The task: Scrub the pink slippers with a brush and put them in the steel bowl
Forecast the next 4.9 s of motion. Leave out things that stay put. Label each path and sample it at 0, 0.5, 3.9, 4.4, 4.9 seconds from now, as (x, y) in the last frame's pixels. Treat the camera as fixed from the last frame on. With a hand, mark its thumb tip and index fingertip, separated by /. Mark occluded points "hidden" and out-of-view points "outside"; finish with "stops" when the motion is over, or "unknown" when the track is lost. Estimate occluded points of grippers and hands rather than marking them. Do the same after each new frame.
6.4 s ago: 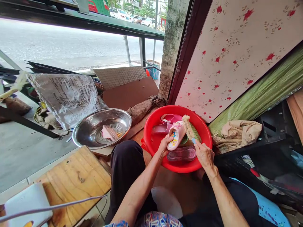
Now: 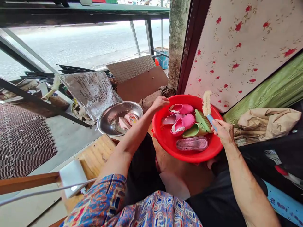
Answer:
scrub brush with blue handle: (208, 112) (212, 118) (197, 119) (195, 119) (187, 121)
right hand: (211, 119)/(210, 120) (217, 127)/(215, 128) (203, 128)/(201, 125) (204, 132)/(201, 127) (199, 130)/(196, 126)

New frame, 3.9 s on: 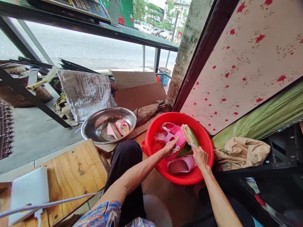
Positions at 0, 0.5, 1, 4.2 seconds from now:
scrub brush with blue handle: (189, 138) (188, 138) (180, 139) (190, 143)
right hand: (194, 149)/(193, 145) (195, 152)/(192, 147) (191, 150)/(188, 145) (195, 155)/(193, 151)

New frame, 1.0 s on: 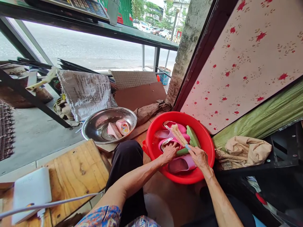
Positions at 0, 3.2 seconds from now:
scrub brush with blue handle: (181, 138) (191, 143)
right hand: (192, 149)/(189, 145) (196, 154)/(194, 150)

